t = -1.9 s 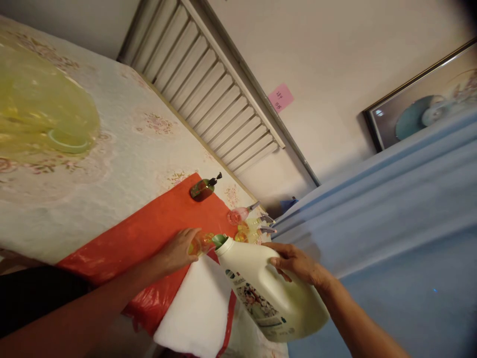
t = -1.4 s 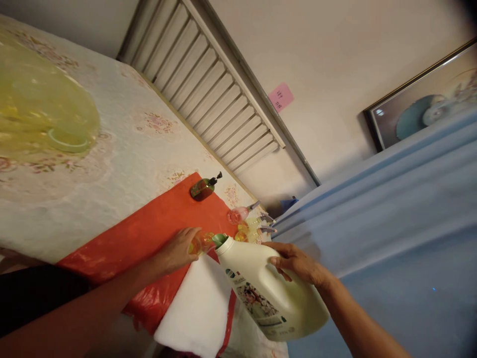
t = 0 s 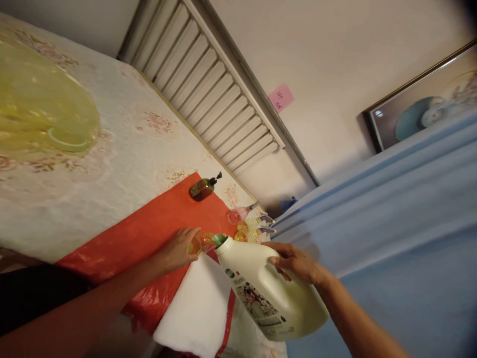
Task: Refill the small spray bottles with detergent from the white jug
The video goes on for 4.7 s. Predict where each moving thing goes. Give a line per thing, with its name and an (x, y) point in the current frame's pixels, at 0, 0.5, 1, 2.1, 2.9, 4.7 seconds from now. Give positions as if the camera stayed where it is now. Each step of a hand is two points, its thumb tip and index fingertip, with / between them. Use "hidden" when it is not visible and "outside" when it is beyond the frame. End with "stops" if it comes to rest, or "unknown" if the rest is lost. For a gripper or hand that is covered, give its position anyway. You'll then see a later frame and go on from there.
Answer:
white detergent jug with green spout: (268, 289) (267, 290) (268, 291) (268, 291) (259, 281) (189, 197)
left hand: (202, 250)/(202, 230) (198, 251)/(201, 230) (197, 252)/(201, 229) (197, 252)/(201, 230) (198, 251)/(200, 227) (192, 253)/(201, 229)
right hand: (268, 260)/(257, 249) (268, 259)/(257, 249) (268, 260)/(257, 250) (268, 260)/(257, 250) (269, 266)/(261, 253) (230, 242)/(231, 239)

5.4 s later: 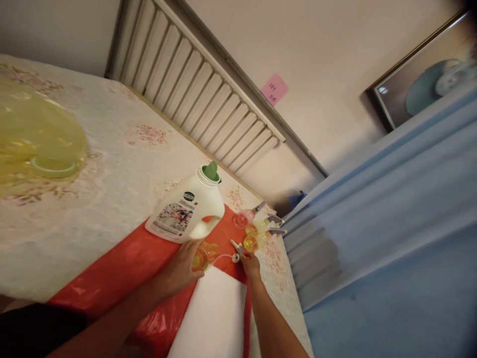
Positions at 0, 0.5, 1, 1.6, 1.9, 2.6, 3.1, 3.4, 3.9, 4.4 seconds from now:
grey spray head with dip tube: (237, 251) (244, 246) (252, 240) (268, 229) (270, 227) (222, 237) stops

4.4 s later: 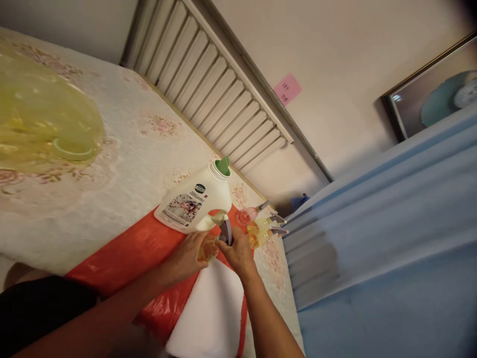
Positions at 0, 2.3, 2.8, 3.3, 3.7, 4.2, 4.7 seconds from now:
small translucent orange bottle: (207, 250) (206, 256) (206, 257) stops
grey spray head with dip tube: (226, 233) (228, 242) (229, 245) stops
left hand: (203, 260)/(211, 236) (204, 269)/(214, 244) (202, 270)/(214, 248) (205, 268)/(212, 251) (201, 273)/(216, 248) (202, 273)/(213, 250) unknown
right hand: (220, 241)/(224, 242) (217, 249)/(220, 249) (216, 250)/(220, 252) stops

